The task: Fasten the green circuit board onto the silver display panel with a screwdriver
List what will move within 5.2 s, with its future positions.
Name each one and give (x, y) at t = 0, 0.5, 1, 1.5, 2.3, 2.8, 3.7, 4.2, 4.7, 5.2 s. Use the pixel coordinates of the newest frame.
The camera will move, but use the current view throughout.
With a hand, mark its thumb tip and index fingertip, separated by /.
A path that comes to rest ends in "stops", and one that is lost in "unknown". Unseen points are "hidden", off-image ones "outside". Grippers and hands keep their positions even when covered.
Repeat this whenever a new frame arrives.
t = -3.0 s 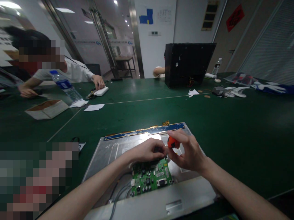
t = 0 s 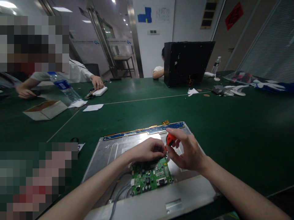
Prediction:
orange-handled screwdriver: (170, 141) (169, 140) (169, 142) (169, 140) (169, 141) (169, 140) (172, 142) (164, 139) (167, 141) (167, 141)
right hand: (169, 146)/(167, 132) (168, 147)/(166, 132) (166, 147)/(166, 135) (169, 146)/(167, 132) (168, 146)/(166, 133) (170, 147)/(166, 131) (168, 146)/(167, 134) (156, 145)/(163, 139) (157, 142)/(168, 142) (165, 144)/(163, 142)

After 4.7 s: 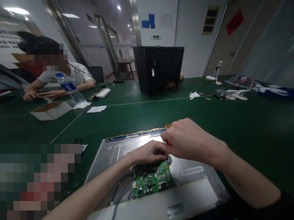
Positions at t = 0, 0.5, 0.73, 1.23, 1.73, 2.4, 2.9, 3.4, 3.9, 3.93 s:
orange-handled screwdriver: (169, 144) (169, 144) (167, 151) (168, 152) (169, 154) (167, 148) (169, 144) (168, 142) (168, 145) (168, 145)
left hand: (164, 159)/(166, 159) (166, 159)/(166, 157) (166, 158)/(166, 154) (165, 156)/(167, 156) (167, 158)/(168, 153) (165, 159)/(168, 158) (164, 159)/(167, 158) (164, 159)/(166, 160) (164, 158)/(165, 157) (164, 159)/(165, 157)
right hand: (160, 145)/(170, 145) (167, 146)/(165, 145) (173, 152)/(165, 151) (163, 150)/(166, 152) (172, 153)/(166, 153) (167, 150)/(166, 147) (163, 147)/(170, 147) (163, 145)/(170, 145) (162, 149)/(168, 146) (162, 149)/(168, 146)

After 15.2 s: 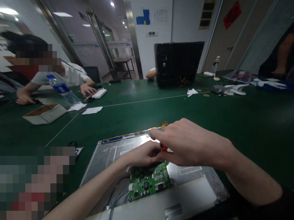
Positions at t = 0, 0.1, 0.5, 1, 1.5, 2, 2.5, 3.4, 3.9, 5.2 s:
right hand: (160, 152)/(158, 144) (159, 151)/(159, 144) (160, 154)/(161, 147) (159, 152)/(161, 145) (161, 148)/(164, 146) (162, 148)/(161, 144) (162, 147)/(161, 142) (162, 147)/(162, 144) (162, 150)/(163, 146) (161, 151)/(161, 145)

